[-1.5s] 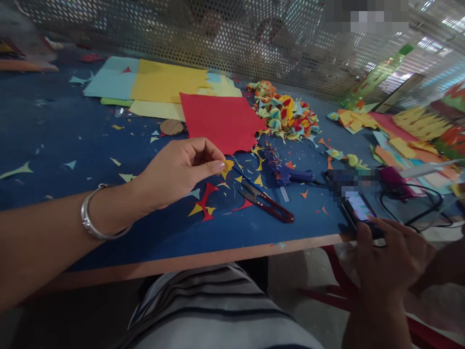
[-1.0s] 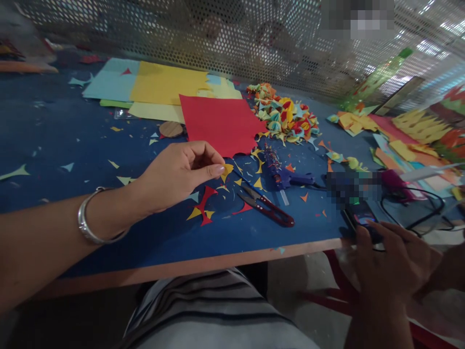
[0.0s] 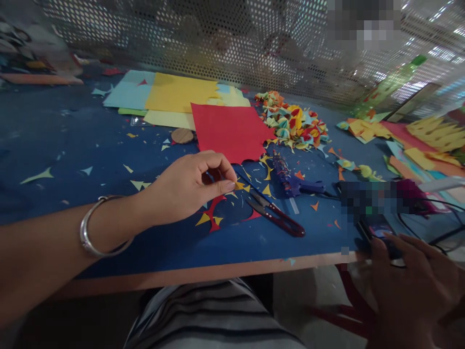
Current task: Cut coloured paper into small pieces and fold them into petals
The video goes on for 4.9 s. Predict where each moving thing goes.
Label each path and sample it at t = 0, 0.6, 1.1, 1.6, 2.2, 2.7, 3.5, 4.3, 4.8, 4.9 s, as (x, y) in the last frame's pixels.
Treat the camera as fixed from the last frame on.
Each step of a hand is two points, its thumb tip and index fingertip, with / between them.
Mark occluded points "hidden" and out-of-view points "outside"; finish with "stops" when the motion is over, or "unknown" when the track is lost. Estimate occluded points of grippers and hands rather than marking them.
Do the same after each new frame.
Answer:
small folded yellow and red paper petal: (238, 185) (235, 184) (229, 191) (232, 186) (231, 186) (234, 188) stops
left hand: (235, 184)/(230, 186) (232, 183)/(232, 183) (231, 190)/(228, 186) (231, 186)/(225, 179) (231, 188)/(226, 180) (237, 193)/(228, 185) (234, 186)/(231, 174) (236, 193)/(237, 176) (237, 191)/(238, 176) (238, 189)/(237, 176)
right hand: (375, 242)/(384, 239) (376, 242)/(384, 237) (374, 242)/(385, 238) (373, 240)/(383, 238) (374, 241)/(385, 238) (370, 238)/(381, 233) (242, 192)/(239, 181) (248, 186)/(241, 189) (244, 192)/(239, 190) (244, 193)/(237, 190)

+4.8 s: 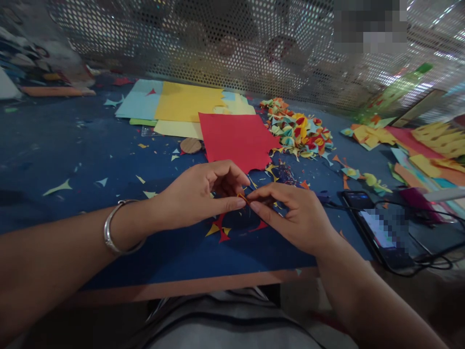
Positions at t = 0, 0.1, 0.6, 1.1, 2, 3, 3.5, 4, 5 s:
small folded yellow and red paper petal: (244, 198) (245, 199) (249, 197) (249, 198) (248, 198) (247, 198) (246, 199) (243, 191) (233, 192)
left hand: (247, 205)/(247, 189) (248, 203)/(246, 189) (251, 202)/(245, 191) (255, 214)/(245, 194) (252, 211)/(243, 191) (238, 199)/(236, 195) (237, 199)/(237, 196) (239, 195)/(235, 189) (229, 187)/(231, 186)
right hand: (253, 205)/(247, 202) (253, 206)/(246, 202) (257, 197)/(251, 197) (258, 198)/(252, 198) (258, 199)/(252, 199) (257, 200)/(252, 201) (256, 203)/(250, 201) (253, 195)/(244, 195) (243, 198)/(236, 201)

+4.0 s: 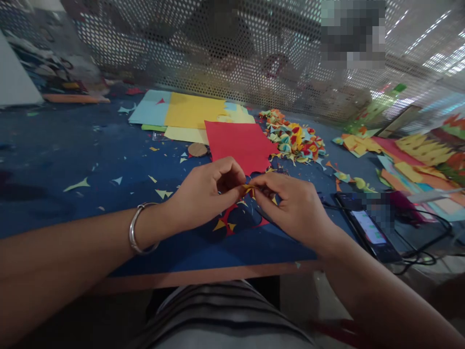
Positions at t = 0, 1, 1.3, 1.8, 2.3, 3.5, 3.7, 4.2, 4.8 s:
small folded yellow and red paper petal: (248, 189) (239, 189) (242, 189) (244, 183) (242, 180) (244, 188) (244, 188) (243, 189) (246, 181)
blue hot glue gun: (284, 174) (284, 174) (289, 182) (294, 192) (316, 186) (296, 207) (296, 207) (296, 205) (309, 181)
left hand: (244, 192)/(241, 187) (236, 185)/(237, 185) (238, 186)/(236, 185) (240, 180)/(237, 181) (238, 179)/(237, 179) (240, 186)/(238, 187) (241, 186)/(238, 187) (241, 186)/(239, 188) (242, 177)/(240, 178)
right hand: (257, 192)/(249, 192) (248, 195)/(241, 199) (263, 195)/(256, 192) (306, 201)/(295, 186) (307, 193)/(309, 187) (288, 214)/(289, 211) (289, 214)/(290, 212) (290, 212)/(293, 210) (309, 192)/(308, 181)

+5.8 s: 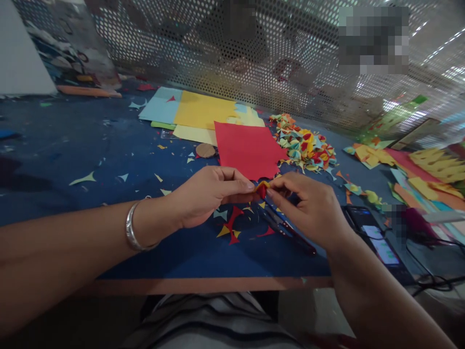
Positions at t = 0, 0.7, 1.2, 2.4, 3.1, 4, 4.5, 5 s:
small folded yellow and red paper petal: (262, 188) (256, 192) (258, 192) (240, 208) (238, 210) (247, 197) (242, 201) (242, 201)
red paper sheet: (249, 149) (249, 149) (249, 149) (250, 153) (218, 113) (214, 123) stops
pale yellow paper square: (209, 211) (209, 211) (209, 211) (209, 211) (209, 211) (209, 211) (209, 211) (200, 211)
left hand: (259, 187)/(250, 190) (258, 195)/(248, 195) (251, 175)/(238, 183) (230, 149)/(222, 131) (198, 107)/(191, 101) (251, 192)/(247, 189) (226, 181)/(228, 177) (205, 205)/(210, 200)
right hand: (271, 190)/(267, 193) (263, 194)/(260, 200) (261, 196)/(264, 203) (244, 213)/(251, 221) (244, 214)/(249, 222) (256, 200)/(256, 209) (260, 198)/(262, 206) (276, 203)/(278, 207)

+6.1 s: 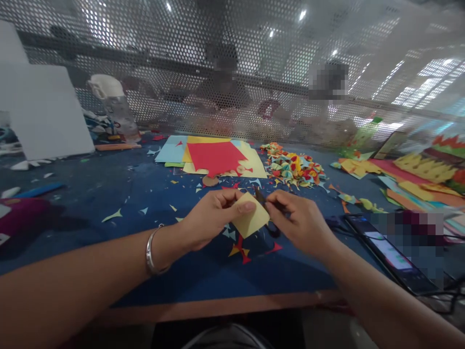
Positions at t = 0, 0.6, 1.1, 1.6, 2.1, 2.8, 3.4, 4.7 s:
pale yellow paper square: (248, 215) (237, 201) (237, 198) (239, 199) (239, 200) (240, 203) (240, 206) (242, 212)
dark red thread snips: (266, 207) (264, 192) (260, 199) (260, 199) (260, 199) (259, 201) stops
left hand: (259, 205)/(253, 211) (249, 193)/(243, 198) (246, 190)/(239, 194) (249, 192)/(240, 196) (249, 191)/(239, 197) (252, 194)/(243, 198) (254, 197)/(248, 202) (256, 201)/(251, 208)
right hand: (268, 205)/(271, 216) (268, 191)/(264, 206) (264, 200)/(263, 212) (262, 200)/(263, 212) (263, 201)/(265, 215) (261, 202)/(266, 216) stops

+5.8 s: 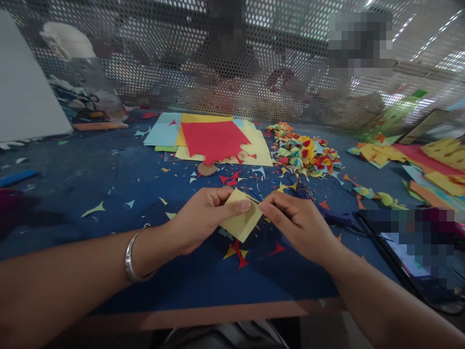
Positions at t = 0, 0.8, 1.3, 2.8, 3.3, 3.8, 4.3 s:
pale yellow paper square: (241, 215) (243, 219) (244, 222) (247, 228) (227, 223) (214, 219) (204, 215)
dark red thread snips: (256, 201) (257, 202) (256, 202) (256, 204) (262, 202) (273, 188) (281, 181)
left hand: (257, 204)/(253, 211) (258, 206)/(254, 216) (260, 209)/(257, 221) (262, 214)/(260, 226) (246, 212)/(231, 223) (243, 206)/(248, 204) (252, 211)/(253, 212)
right hand: (260, 205)/(265, 220) (260, 206)/(265, 221) (260, 206)/(264, 222) (259, 207)/(263, 223) (264, 202)/(270, 220) (279, 188)/(275, 206) (289, 183)/(280, 199)

